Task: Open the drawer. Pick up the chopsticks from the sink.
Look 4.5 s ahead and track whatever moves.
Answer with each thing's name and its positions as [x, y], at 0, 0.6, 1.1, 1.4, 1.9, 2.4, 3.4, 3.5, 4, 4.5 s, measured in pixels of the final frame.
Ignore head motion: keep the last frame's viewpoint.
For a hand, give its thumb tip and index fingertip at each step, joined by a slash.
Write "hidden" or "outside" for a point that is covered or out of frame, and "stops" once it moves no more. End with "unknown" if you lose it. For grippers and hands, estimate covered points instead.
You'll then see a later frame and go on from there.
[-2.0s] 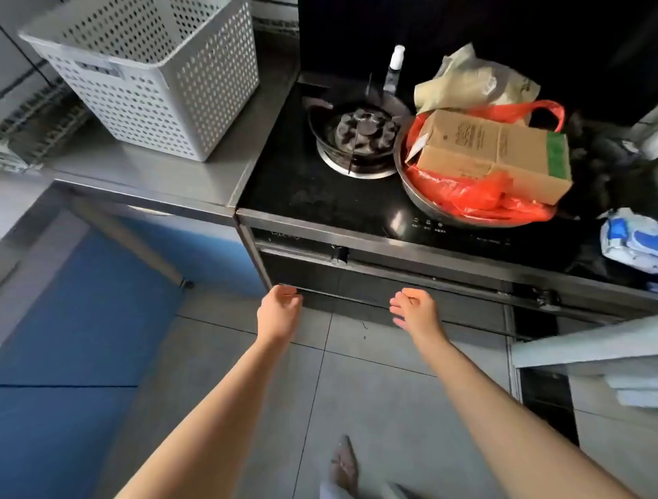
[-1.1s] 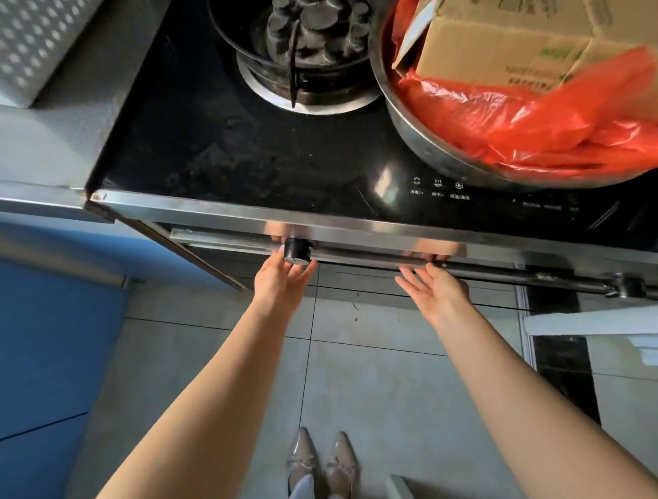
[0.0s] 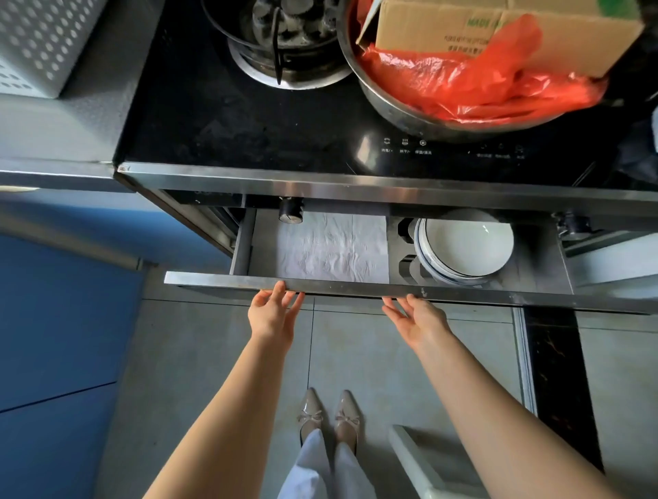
stainless steel drawer with black front: [401, 255] [401, 274] [399, 273] [399, 269] [396, 263] [396, 263] [396, 263] [396, 263] hidden hidden
left hand: [284, 284]/[278, 294] [283, 309]/[277, 312] [283, 306]/[273, 308] [286, 301]/[274, 302] [264, 311]/[264, 309] [132, 436]/[137, 420] unknown
right hand: [401, 299]/[398, 297] [401, 324]/[400, 322] [404, 320]/[402, 313] [400, 314]/[401, 312] [411, 325]/[408, 325] [305, 418]/[301, 389] outside outside unknown

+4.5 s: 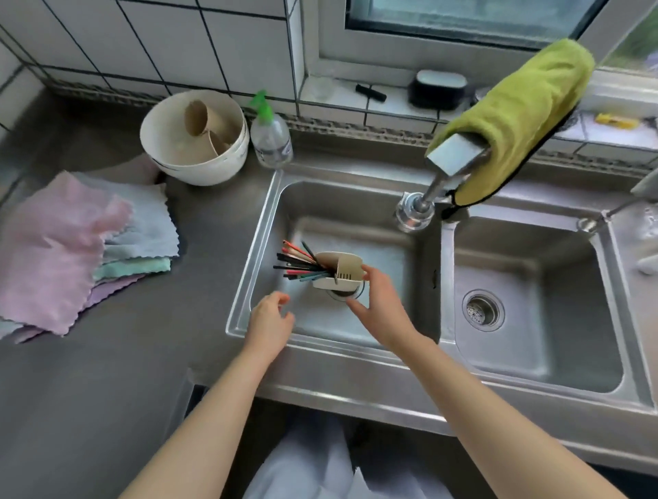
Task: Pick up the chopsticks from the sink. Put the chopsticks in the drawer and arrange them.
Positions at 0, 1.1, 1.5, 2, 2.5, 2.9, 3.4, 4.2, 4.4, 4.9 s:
bunch of black and red chopsticks: [302, 268] [296, 270] [294, 276] [297, 255] [304, 242] [291, 229] [272, 241] [422, 356] outside outside
bunch of teal, orange and red chopsticks: [307, 259] [310, 267] [310, 269] [335, 256] [341, 244] [336, 227] [343, 242] [578, 491] outside outside
left hand: [287, 314]/[288, 299] [301, 279]/[304, 259] [305, 277]/[306, 262] [314, 249]/[314, 251] [310, 231]/[315, 244] [296, 212]/[298, 227] [278, 217]/[270, 238] [440, 321]/[424, 352] [569, 477]/outside outside
right hand: [347, 297]/[362, 266] [313, 274]/[305, 250] [317, 271]/[308, 260] [324, 256]/[325, 256] [332, 239]/[329, 247] [329, 217]/[327, 229] [335, 227]/[339, 242] [592, 447]/[600, 496] outside unknown

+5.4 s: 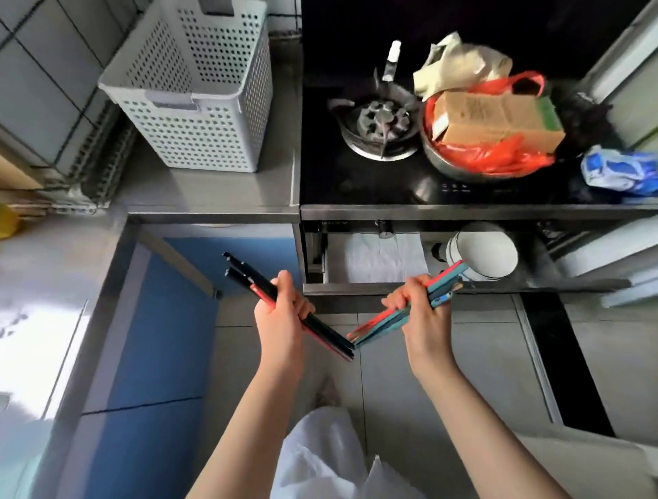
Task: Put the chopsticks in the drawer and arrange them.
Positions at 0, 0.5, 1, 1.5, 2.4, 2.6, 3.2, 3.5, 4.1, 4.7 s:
bunch of black and red chopsticks: [290, 307] [343, 224] [388, 234] [369, 262] [363, 283] [366, 279] [371, 284] [369, 291] [369, 297] [370, 304]
bunch of teal, orange and red chopsticks: [408, 306] [429, 232] [449, 230] [426, 254] [419, 283] [418, 284] [410, 290] [409, 290] [405, 290] [401, 279]
left hand: [288, 273]/[284, 299] [346, 202]/[344, 221] [394, 235]/[398, 231] [386, 251]/[380, 254] [376, 274]/[375, 278] [379, 272]/[378, 275] [387, 280]/[382, 279] [386, 286]/[378, 288] [375, 292]/[379, 288] [374, 270]/[372, 268]
right hand: [406, 282]/[414, 298] [432, 216]/[434, 218] [452, 219]/[454, 216] [433, 246]/[432, 245] [426, 276]/[427, 274] [426, 281]/[428, 276] [415, 285]/[415, 281] [412, 286]/[412, 281] [419, 284]/[418, 281] [409, 275]/[408, 271]

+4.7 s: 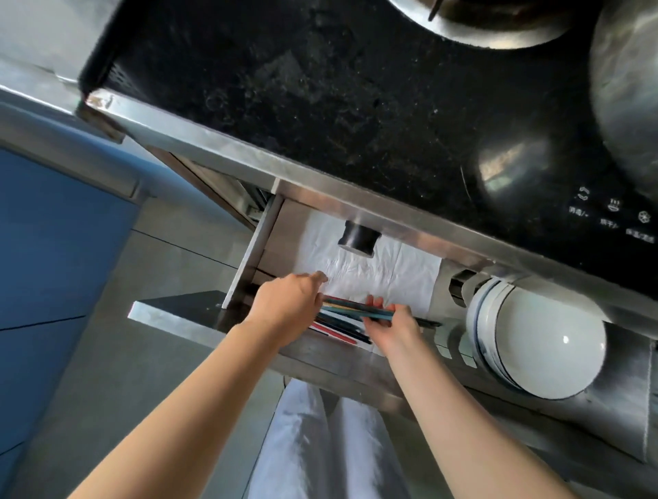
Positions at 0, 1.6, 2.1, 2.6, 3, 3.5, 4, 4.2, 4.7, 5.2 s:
bunch of black and red chopsticks: [314, 318] [314, 318] [314, 318] [314, 318] [314, 318] [306, 329] stops
bunch of teal, orange and red chopsticks: [370, 312] [298, 297] [295, 299] [296, 312] [297, 320] [298, 323] [299, 324] [298, 321] [297, 312] [299, 310]
left hand: [319, 289]/[323, 279] [279, 335]/[265, 347] [275, 336]/[265, 349] [266, 349]/[267, 361] [261, 364]/[263, 376] [279, 341]/[274, 362] [282, 339]/[276, 373] [283, 342]/[273, 374] [278, 345]/[275, 367] [275, 348]/[272, 373]
right hand: [388, 308]/[388, 306] [321, 291]/[313, 298] [331, 298]/[315, 271] [328, 320]/[311, 290] [330, 330]/[307, 303] [330, 316]/[305, 293] [347, 293]/[301, 293] [329, 326]/[302, 312] [324, 340]/[301, 311] [311, 339]/[288, 314]

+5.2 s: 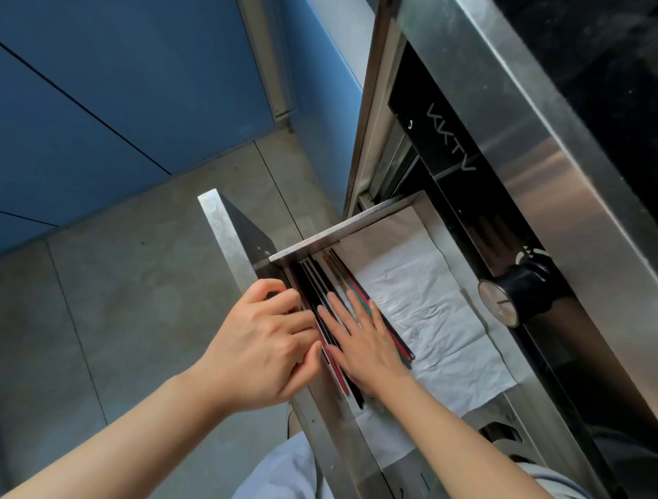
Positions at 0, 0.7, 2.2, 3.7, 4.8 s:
right hand: [327, 346]/[326, 305] [323, 327]/[322, 294] [344, 380]/[344, 382] [398, 337]/[403, 337] [356, 367]/[359, 367]

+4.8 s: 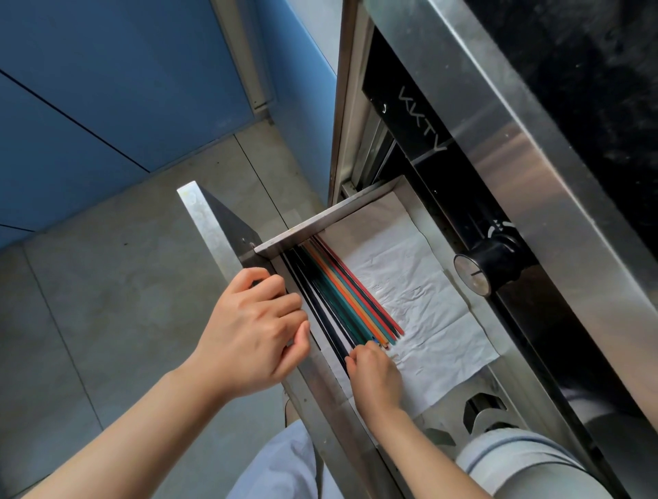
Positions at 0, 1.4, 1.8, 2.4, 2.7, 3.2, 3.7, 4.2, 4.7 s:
right hand: [347, 351]/[350, 351] [398, 325]/[398, 322] [390, 340]/[397, 332] [404, 315]/[405, 316] [394, 326]/[394, 326] [377, 361]/[379, 357] [371, 381]/[371, 380] [361, 372]/[364, 386] [384, 370]/[379, 375]

